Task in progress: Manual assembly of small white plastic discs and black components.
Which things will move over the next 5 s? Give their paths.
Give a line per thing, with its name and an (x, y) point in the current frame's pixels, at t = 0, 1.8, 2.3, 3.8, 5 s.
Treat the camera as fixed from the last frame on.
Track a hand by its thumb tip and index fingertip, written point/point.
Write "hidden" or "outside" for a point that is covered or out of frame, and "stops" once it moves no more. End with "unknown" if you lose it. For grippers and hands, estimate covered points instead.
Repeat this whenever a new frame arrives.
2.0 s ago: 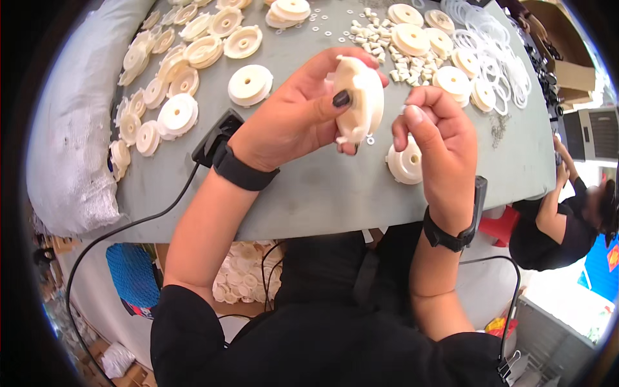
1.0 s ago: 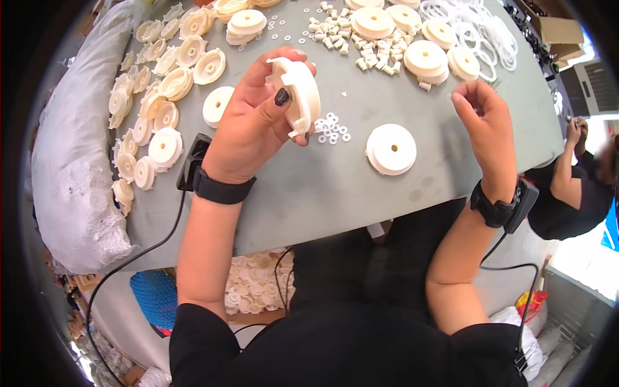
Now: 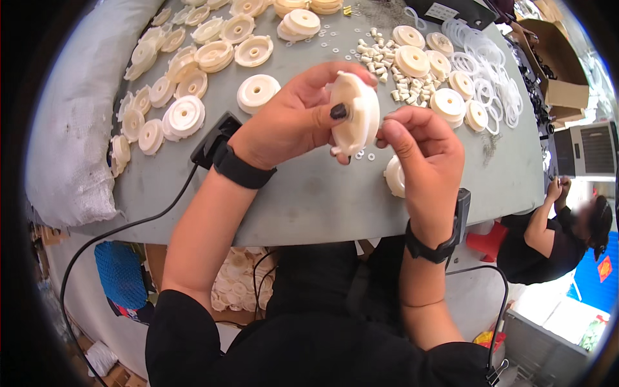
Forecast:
cream plastic disc with tabs: (354, 113) (234, 152) (224, 195) stops
cream plastic disc with tabs: (258, 94) (258, 94) (258, 94) (436, 126) (357, 64)
small metal spring: hidden (473, 151) (476, 144) (457, 139) hidden
left hand: (341, 110)/(367, 74) (246, 173)/(243, 138) (260, 134)/(250, 89) (434, 131)/(436, 105) (354, 68)/(352, 47)
right hand: (388, 126)/(385, 122) (506, 139)/(495, 132) (507, 133)/(497, 125) (459, 147)/(470, 131) (390, 83)/(388, 76)

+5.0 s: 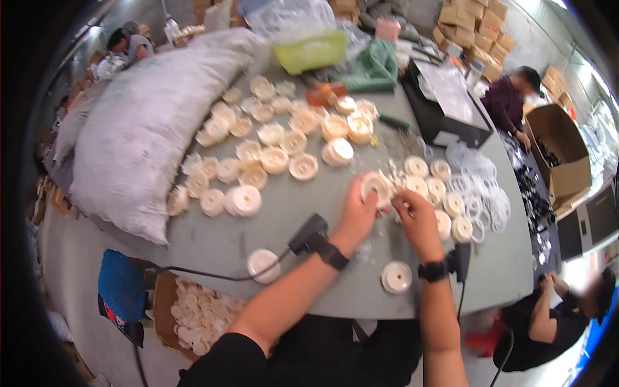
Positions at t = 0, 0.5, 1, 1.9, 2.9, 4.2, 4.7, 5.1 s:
cream plastic disc with tabs: (376, 190) (402, 206) (410, 219) stops
left hand: (374, 192)/(375, 175) (396, 212)/(398, 186) (404, 225)/(407, 197) (416, 229)/(414, 200) (416, 227)/(410, 205) (416, 224)/(416, 206) (415, 223)/(411, 201) (419, 229)/(414, 205)
right hand: (398, 205)/(397, 199) (416, 222)/(409, 215) (419, 230)/(415, 222) (416, 227)/(416, 220) (412, 227)/(412, 220) (420, 226)/(421, 217) stops

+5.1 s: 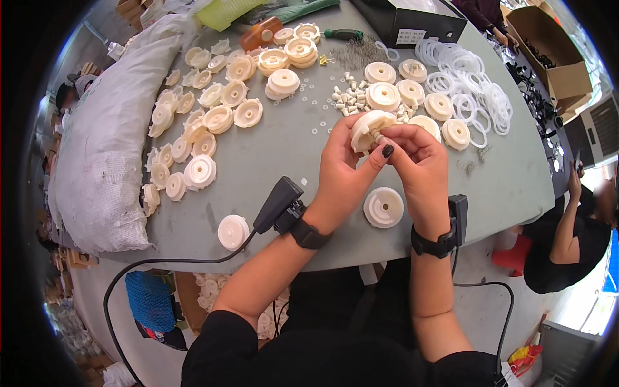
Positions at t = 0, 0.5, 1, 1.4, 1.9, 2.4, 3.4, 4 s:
cream plastic disc with tabs: (372, 131) (369, 135) (372, 132) (370, 137) (340, 115) (331, 106) (350, 168) (340, 143)
left hand: (386, 146)/(374, 118) (383, 147)/(374, 123) (385, 145)/(368, 117) (382, 146)/(373, 124) (346, 117)/(354, 107) (329, 105)/(344, 91) (340, 168)/(353, 122) (322, 148)/(335, 106)
right hand: (387, 141)/(384, 133) (382, 144)/(383, 138) (384, 145)/(379, 139) (381, 146)/(381, 138) (392, 146)/(405, 142) (356, 192)/(364, 188) (372, 165)/(368, 159) (382, 153)/(382, 148)

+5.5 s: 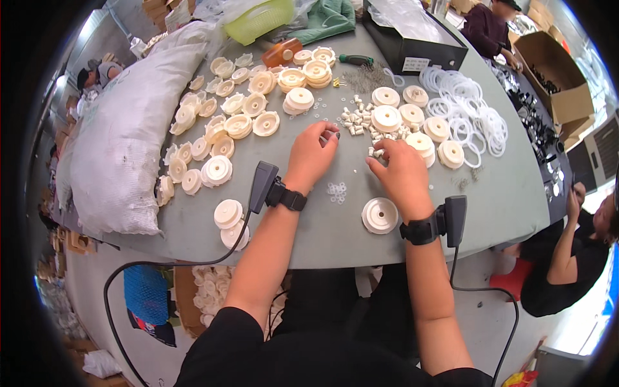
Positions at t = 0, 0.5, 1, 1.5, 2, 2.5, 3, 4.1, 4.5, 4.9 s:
cream plastic disc with tabs: (266, 124) (266, 124) (269, 118) (331, 133) (336, 138) (345, 141) (356, 144) (369, 164) (390, 166) (385, 156)
small metal spring: hidden hidden hidden hidden hidden hidden hidden (436, 174) (416, 169) (397, 164)
left hand: (336, 139)/(336, 132) (323, 131)/(320, 120) (281, 123)/(274, 108) (323, 117)/(331, 112) (328, 120)/(352, 123) (331, 117)/(362, 125) (353, 132)/(368, 133) (391, 168)/(394, 160) (399, 174)/(404, 153) (380, 166)/(387, 135)
right hand: (373, 163)/(379, 152) (362, 157)/(369, 150) (385, 139)/(388, 129) (432, 138)/(429, 134) (461, 157)/(460, 151) (459, 189)/(465, 182) (475, 169)/(475, 167) (434, 177)/(437, 165) (446, 164)/(448, 157) (400, 174)/(403, 162)

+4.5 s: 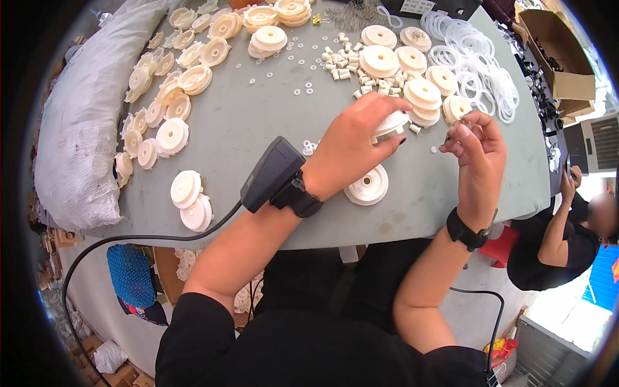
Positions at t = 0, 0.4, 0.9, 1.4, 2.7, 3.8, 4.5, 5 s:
cream plastic disc with tabs: (389, 125) (382, 112) (379, 103) (386, 108) (384, 108) (389, 109) (307, 52) (313, 58)
small metal spring: (424, 131) (398, 123) (380, 106) (386, 113) (385, 111) hidden hidden hidden
small cream plastic plug: hidden hidden hidden (400, 130) (388, 115) hidden hidden hidden
left hand: (397, 134)/(406, 108) (374, 124)/(385, 84) (378, 109)/(383, 81) (385, 118)/(388, 83) (399, 124)/(396, 85) (396, 121)/(394, 93) (307, 51)/(321, 44) (310, 61)/(321, 32)
right hand: (459, 129)/(462, 119) (401, 136)/(406, 121) (413, 128)/(406, 107) (406, 132)/(390, 123) (396, 118)/(397, 109) (397, 116)/(402, 117) (342, 148)/(344, 141) (334, 145)/(335, 142)

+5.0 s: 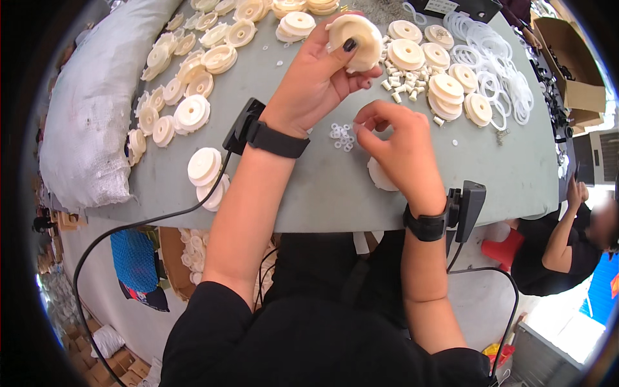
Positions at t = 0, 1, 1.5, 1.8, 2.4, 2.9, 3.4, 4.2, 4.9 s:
cream plastic disc with tabs: (354, 43) (392, 103) (390, 106) (396, 114) (400, 116) (382, 119) (361, 82) (208, 167) hidden
small white washer: (357, 126) (406, 99) (418, 97) (412, 105) (408, 106) (397, 114) hidden hidden hidden
left hand: (349, 45)/(359, 20) (377, 101)/(400, 65) (383, 99)/(399, 57) (385, 110)/(403, 63) (384, 114)/(406, 66) (375, 89)/(384, 60) (354, 86)/(367, 49) (225, 182)/(211, 149) (197, 131)/(183, 102)
right hand: (363, 130)/(364, 127) (410, 111)/(413, 98) (422, 110)/(425, 101) (421, 118)/(423, 106) (416, 117)/(424, 110) (409, 124)/(417, 117) (428, 118)/(431, 112) (451, 103)/(446, 99) (455, 102)/(449, 98)

